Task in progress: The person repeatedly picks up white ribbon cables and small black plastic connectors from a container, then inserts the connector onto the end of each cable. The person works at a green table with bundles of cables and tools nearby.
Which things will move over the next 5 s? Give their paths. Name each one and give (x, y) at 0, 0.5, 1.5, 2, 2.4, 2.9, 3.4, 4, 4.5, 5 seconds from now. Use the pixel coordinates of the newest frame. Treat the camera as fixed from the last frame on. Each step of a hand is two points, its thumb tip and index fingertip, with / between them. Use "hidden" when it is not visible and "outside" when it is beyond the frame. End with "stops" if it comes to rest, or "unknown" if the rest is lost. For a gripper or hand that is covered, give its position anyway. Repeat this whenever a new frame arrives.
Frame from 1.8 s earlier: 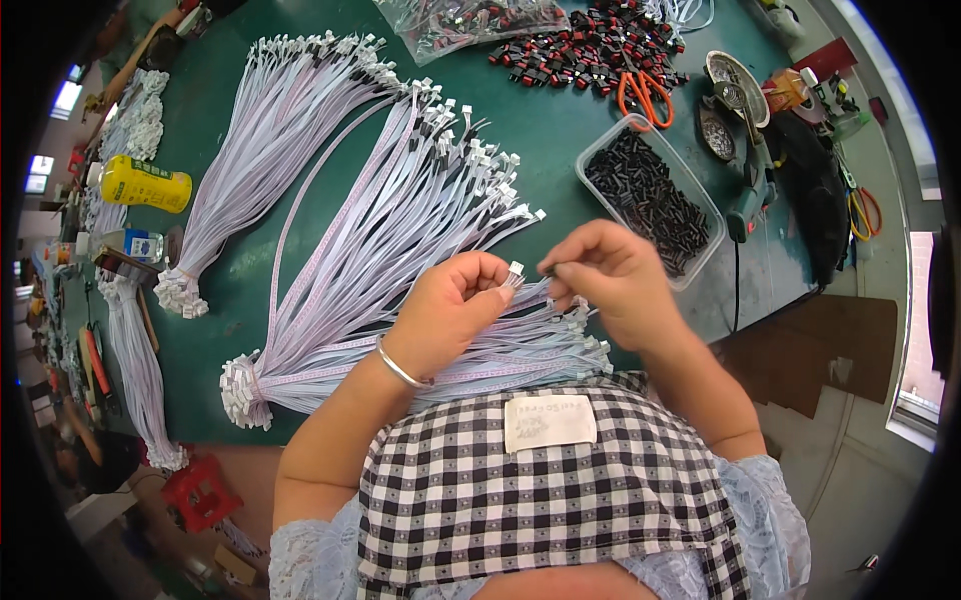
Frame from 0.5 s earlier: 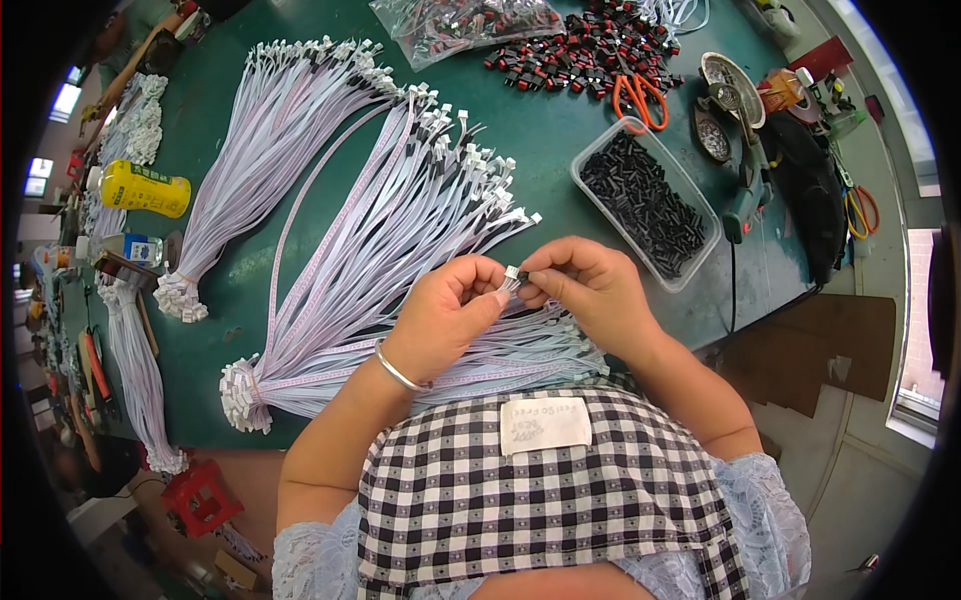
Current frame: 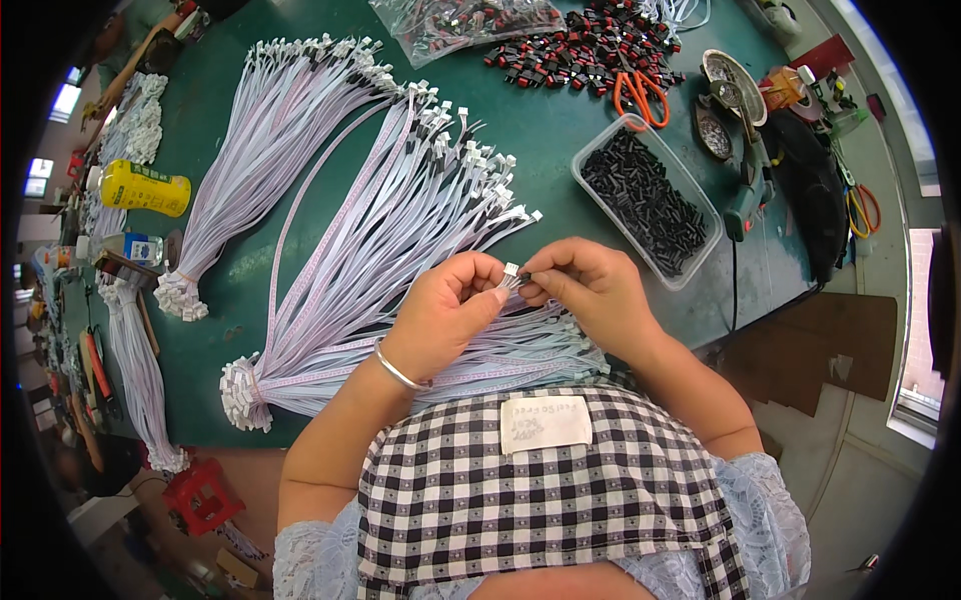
white ribbon cable: (509, 277) (512, 280) (483, 275) (446, 220) hidden hidden hidden hidden hidden hidden
white ribbon cable: hidden hidden hidden hidden (542, 286) (539, 285) (535, 282) (520, 280) (526, 283) (532, 282)
left hand: (503, 294)/(509, 280) (506, 297)/(510, 282) (477, 290)/(478, 252) (449, 218)/(441, 207) (539, 300)/(533, 282) (534, 289)/(531, 282) (530, 285)/(529, 279) (518, 286)/(528, 257) (519, 288)/(523, 279) (527, 288)/(523, 286)
right hand: (537, 274)/(526, 268) (537, 284)/(529, 277) (491, 274)/(486, 209) (652, 209)/(656, 194) (651, 227)/(652, 216) (640, 211)/(641, 197) (653, 202)/(650, 189) (649, 196)/(641, 181) (629, 195)/(628, 183) (643, 190)/(644, 184)

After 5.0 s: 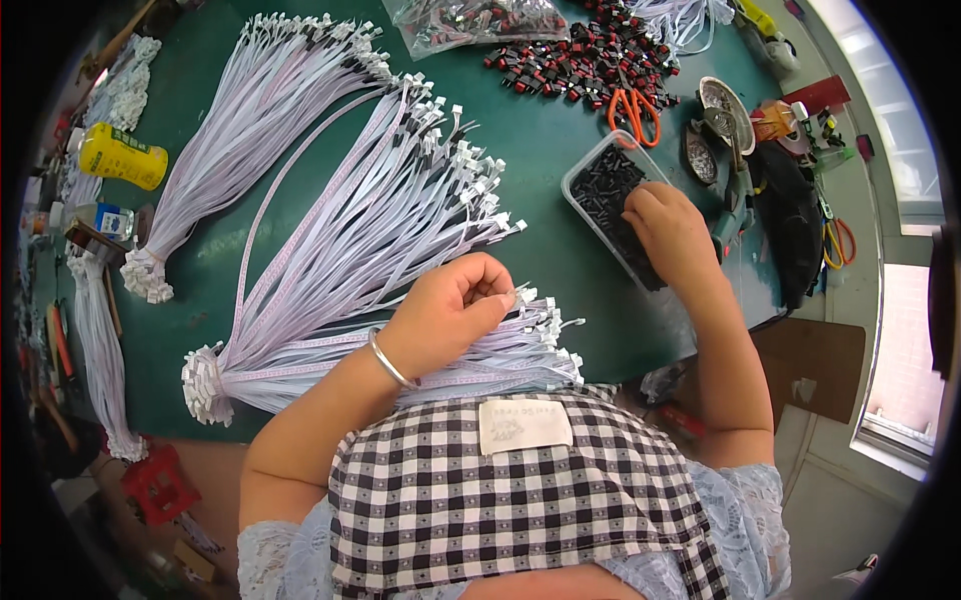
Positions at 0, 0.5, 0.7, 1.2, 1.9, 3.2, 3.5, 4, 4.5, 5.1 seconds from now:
white ribbon cable: (517, 295) (523, 294) (518, 299) (526, 301) (530, 304) (528, 303) (529, 302) (529, 300) (527, 312) (520, 313)
small black connector sleeve: hidden hidden hidden (631, 255) (561, 283) (543, 288) (536, 290) (533, 292) (536, 297) hidden
left hand: (512, 302)/(507, 299) (516, 301)/(514, 298) (513, 308)/(508, 302) (520, 309)/(516, 306) (523, 311)/(520, 304) (520, 312)/(518, 306) (519, 310)/(520, 300) (521, 305)/(520, 300) (521, 325)/(523, 297) (503, 323)/(519, 282)
right hand: (631, 213)/(633, 207) (652, 218)/(639, 201) (649, 223)/(635, 210) (634, 251)/(641, 240) (565, 283)/(562, 273) (548, 297)/(549, 286) (548, 301)/(548, 288) (544, 301)/(545, 288) (548, 300)/(546, 287) (537, 315)/(534, 305)

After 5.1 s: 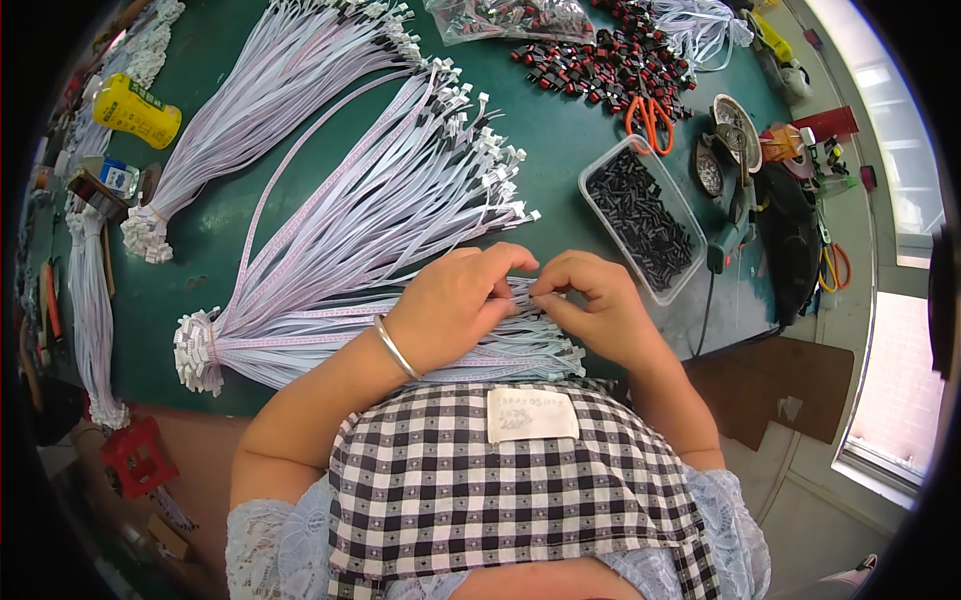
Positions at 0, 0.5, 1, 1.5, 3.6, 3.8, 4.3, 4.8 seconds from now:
white ribbon cable: (524, 298) (482, 224) hidden hidden hidden hidden hidden hidden
small black connector sleeve: hidden hidden hidden hidden (547, 295) (533, 278) (531, 286) (528, 287)
left hand: (506, 307)/(526, 268) (463, 239)/(471, 195) (381, 252)/(380, 212) (488, 242)/(483, 225) (499, 312)/(501, 294) stops
right hand: (541, 301)/(539, 292) (516, 211)/(513, 199) (494, 166)/(492, 147) (640, 227)/(640, 201) (556, 312)/(559, 303) (533, 292)/(539, 280) (531, 298)/(539, 286) (529, 300)/(538, 289)

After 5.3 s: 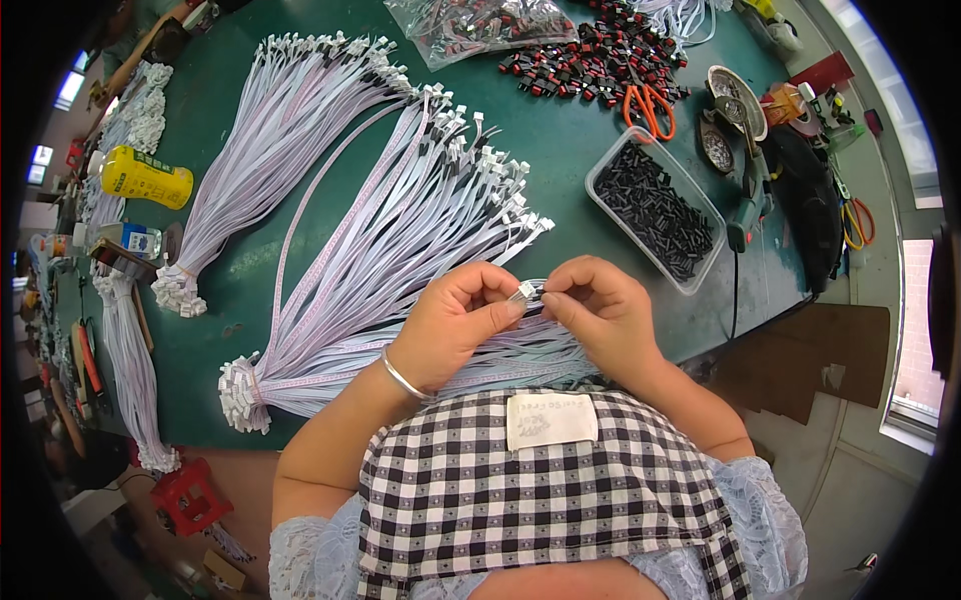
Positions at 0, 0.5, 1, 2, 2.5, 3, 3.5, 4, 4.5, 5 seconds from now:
small black connector sleeve: (539, 292) (535, 300) (528, 309) hidden hidden hidden hidden hidden hidden hidden
large fanned bundle of ribbon cables: (378, 273) (378, 273) (378, 273) (378, 273) (387, 286) (383, 292) (369, 283) (379, 263) stops
left hand: (520, 309)/(521, 294) (520, 310)/(520, 293) (506, 323)/(521, 268) (413, 300)/(405, 236) (401, 265)/(394, 199) (396, 263)/(389, 200) (491, 248)/(492, 228) (510, 299)/(517, 277) (513, 291)/(511, 287) (510, 290)/(519, 273)
right hand: (545, 302)/(546, 291) (544, 306)/(546, 295) (540, 304)/(540, 284) (514, 246)/(500, 232) (466, 206)/(456, 202) (507, 363)/(506, 336) (510, 357)/(503, 331) (655, 222)/(651, 205) (669, 207)/(664, 197) (658, 249)/(642, 228)

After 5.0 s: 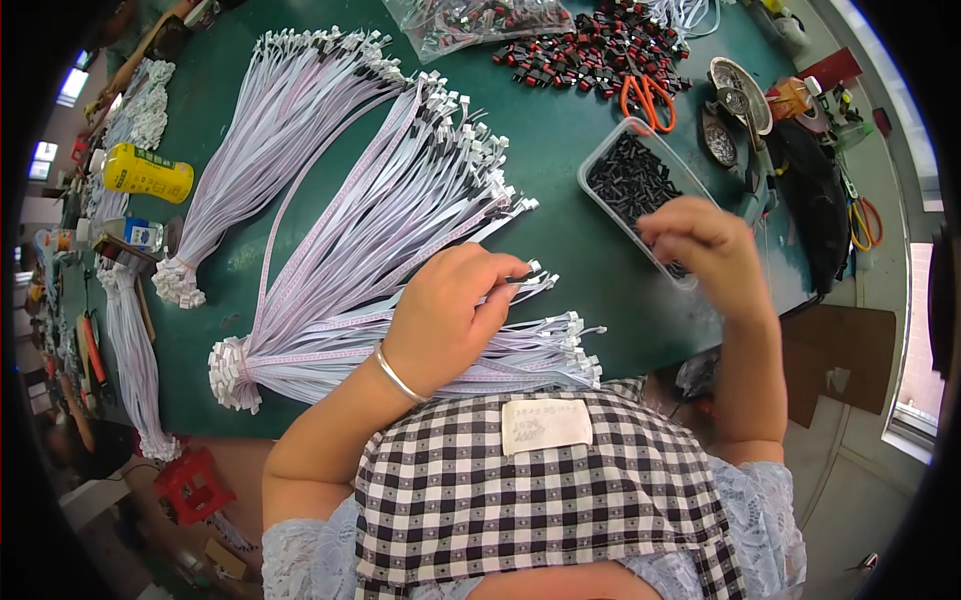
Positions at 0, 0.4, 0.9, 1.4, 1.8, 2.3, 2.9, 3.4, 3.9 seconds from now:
white ribbon cable: (518, 276) (521, 290) (518, 290) (519, 289) (520, 290) (518, 289) (510, 295) (504, 231) hidden
small black connector sleeve: (640, 228) (551, 283) (537, 275) (535, 271) (533, 272) (522, 277) hidden hidden hidden
left hand: (505, 289)/(514, 272) (511, 297)/(513, 287) (508, 294)/(504, 288) (510, 292)/(506, 287) (509, 296)/(506, 288) (511, 294)/(508, 293) (497, 315)/(505, 277) (472, 253)/(471, 238) (504, 279)/(505, 265)
right hand: (659, 248)/(643, 226) (565, 285)/(555, 270) (546, 281)/(532, 267) (540, 281)/(536, 267) (544, 286)/(538, 274) (536, 288)/(527, 275) (537, 296)/(526, 285) (517, 256)/(501, 211) (649, 225)/(648, 211)

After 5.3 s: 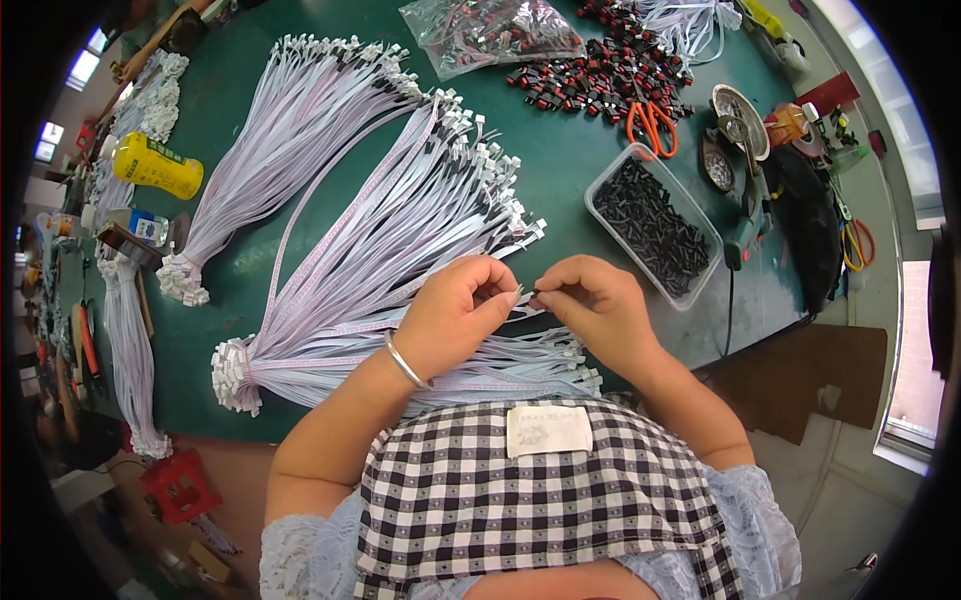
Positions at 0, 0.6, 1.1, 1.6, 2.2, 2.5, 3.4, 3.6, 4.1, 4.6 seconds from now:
white ribbon cable: (520, 298) (520, 297) (523, 300) (518, 299) (507, 294) (513, 269) hidden hidden hidden hidden
left hand: (510, 301)/(508, 292) (512, 301)/(509, 293) (514, 302)/(510, 291) (500, 300)/(523, 266) (501, 292)/(522, 230) (512, 281)/(528, 222) (528, 286)/(525, 280) (526, 281)/(525, 277) (533, 296)/(532, 290) (530, 302)/(528, 297)
right hand: (545, 301)/(541, 287) (543, 293)/(536, 281) (543, 295)/(536, 286) (544, 297)/(538, 289) (518, 289)/(515, 281) (527, 264)/(529, 251) (645, 242)/(648, 232) (652, 237)/(655, 228) (660, 232)/(660, 225) (660, 236)/(654, 217)

